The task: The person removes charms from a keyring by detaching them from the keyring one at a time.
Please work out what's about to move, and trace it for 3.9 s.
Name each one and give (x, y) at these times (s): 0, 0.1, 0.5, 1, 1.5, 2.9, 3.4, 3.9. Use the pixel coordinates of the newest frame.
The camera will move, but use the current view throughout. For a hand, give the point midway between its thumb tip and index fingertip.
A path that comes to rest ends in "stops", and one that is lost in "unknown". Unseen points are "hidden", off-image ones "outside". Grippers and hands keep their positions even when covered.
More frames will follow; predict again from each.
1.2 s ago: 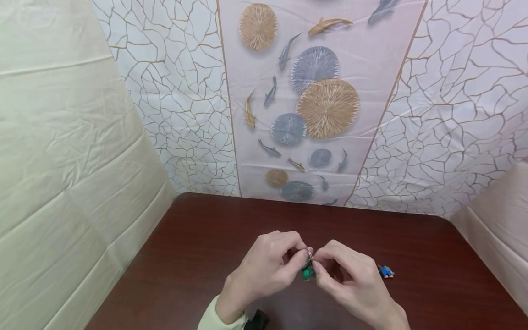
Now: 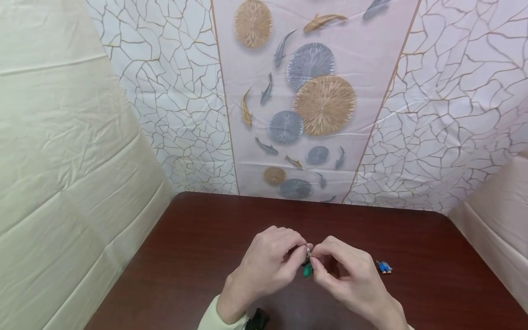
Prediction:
metal keyring with a dark key: (309, 251) (309, 252) (309, 254) (311, 253) (310, 253) (299, 240) (282, 242) (263, 245)
small green charm: (308, 270) (307, 272) (307, 271) (309, 272) (309, 270) (312, 258) (324, 259) (320, 270)
left hand: (311, 248) (310, 250) (313, 249) (316, 249) (314, 251) (302, 235) (287, 236) (270, 240)
right hand: (317, 262) (317, 262) (317, 263) (319, 262) (319, 263) (323, 256) (331, 248) (328, 259)

